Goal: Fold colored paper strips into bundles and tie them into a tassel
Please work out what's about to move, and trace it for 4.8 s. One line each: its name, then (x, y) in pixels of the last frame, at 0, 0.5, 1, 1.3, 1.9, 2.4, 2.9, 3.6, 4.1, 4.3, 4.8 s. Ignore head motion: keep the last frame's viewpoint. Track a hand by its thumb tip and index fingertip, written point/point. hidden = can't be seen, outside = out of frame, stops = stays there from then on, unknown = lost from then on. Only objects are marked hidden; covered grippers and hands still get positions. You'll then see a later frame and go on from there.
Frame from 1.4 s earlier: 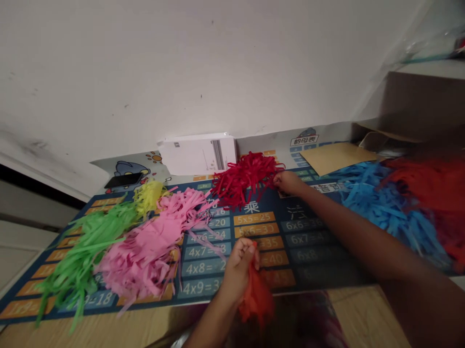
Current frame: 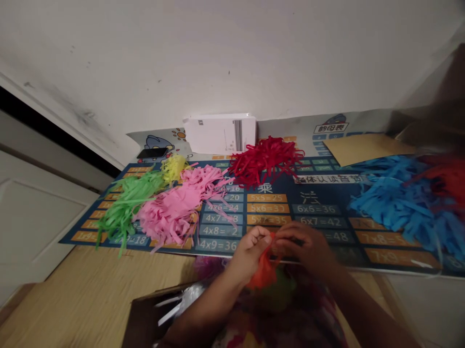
orange paper strip bundle: (264, 266) (254, 253) (246, 256) (249, 254) (260, 252) (267, 251) (259, 242) (274, 249) (271, 267) (277, 265) (278, 274)
white string: (438, 246) (438, 246) (438, 246) (438, 246) (438, 246) (438, 246) (438, 246) (438, 234) (438, 227) (436, 230) (295, 245)
left hand: (274, 236)/(270, 240) (278, 241)/(282, 245) (283, 246)/(286, 250) (286, 247)/(290, 253) (288, 251)/(289, 248) (292, 251)/(293, 250) (291, 251)/(300, 252) (298, 254)/(294, 258) (298, 250)/(284, 250) (289, 241)/(284, 240) (286, 247)/(277, 240)
right hand: (276, 237)/(274, 242) (288, 242)/(290, 244) (289, 245)/(291, 249) (289, 249)/(292, 249) (293, 249)/(291, 249) (298, 252)/(299, 255) (299, 248)/(298, 252) (377, 176)/(377, 178) (409, 160)/(407, 171) (415, 191)/(410, 196) (303, 249)/(300, 254)

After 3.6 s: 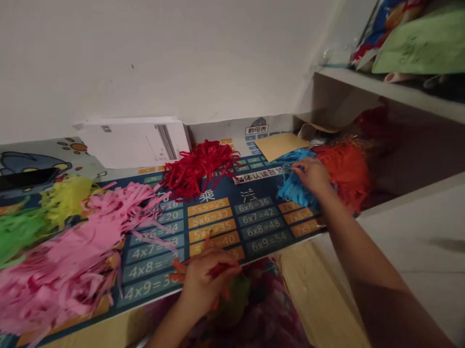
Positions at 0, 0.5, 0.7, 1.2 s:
orange paper strip bundle: (214, 271) (212, 294) (218, 288) (218, 302)
white string: (324, 207) (324, 202) (321, 207) (232, 260)
left hand: (238, 265)/(236, 271) (236, 262)/(226, 265) (226, 257)/(225, 255) (221, 267)/(217, 258)
right hand: (290, 170)/(290, 172) (305, 155)/(305, 163) (308, 180)/(307, 184) (240, 260)/(239, 265)

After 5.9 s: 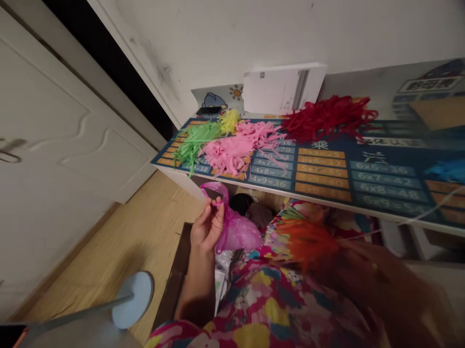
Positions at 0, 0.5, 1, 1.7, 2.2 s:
pink plastic bag: (234, 227) (319, 306) (315, 265) (330, 272) (333, 271)
left hand: (213, 206)/(208, 201) (320, 278)/(322, 249) (306, 244)/(310, 248) (288, 235)/(289, 235) (294, 260)/(282, 227)

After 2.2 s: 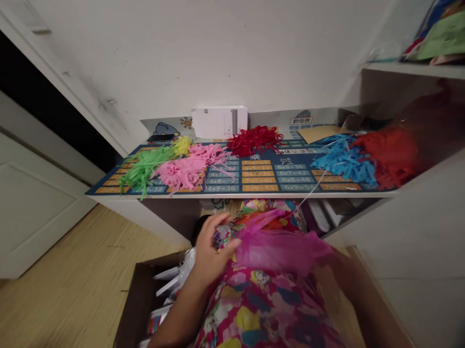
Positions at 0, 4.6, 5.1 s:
left hand: (241, 237)/(230, 215) (235, 237)/(253, 229) (254, 240)/(271, 229)
right hand: (321, 252)/(316, 254) (290, 133)/(287, 147) unknown

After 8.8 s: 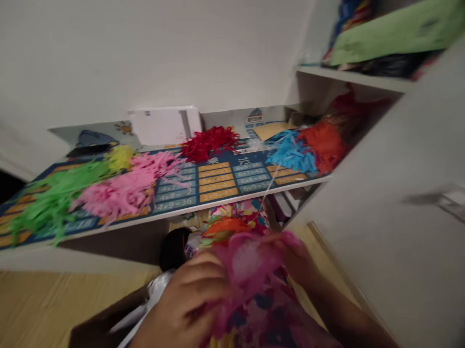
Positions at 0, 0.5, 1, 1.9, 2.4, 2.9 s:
orange paper strip bundle: (227, 228) (227, 228) (227, 228) (227, 228) (231, 239) (230, 236)
pink plastic bag: (251, 266) (249, 266) (235, 272) hidden hidden (305, 248)
left hand: (231, 302)/(243, 294) (260, 269)/(266, 262) (249, 256)/(233, 219) (241, 248)/(244, 232) (239, 235)/(244, 231) (221, 199)/(226, 197)
right hand: (262, 245)/(249, 247) (242, 317)/(246, 305) (257, 260)/(253, 268) unknown

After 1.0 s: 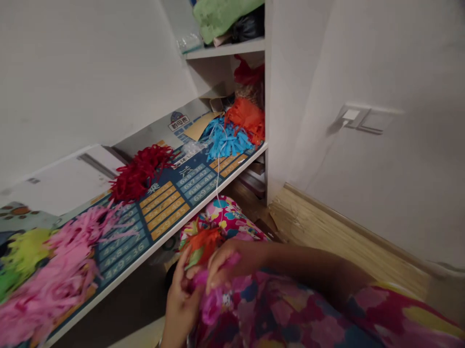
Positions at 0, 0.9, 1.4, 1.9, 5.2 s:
orange paper strip bundle: (205, 244) (205, 244) (214, 253) (209, 253) (209, 236)
pink plastic bag: (217, 290) hidden hidden (273, 219) (273, 219)
left hand: (208, 277)/(188, 244) (204, 269)/(205, 250) (201, 256)/(207, 246) (163, 234)/(172, 227) (169, 227)/(175, 221)

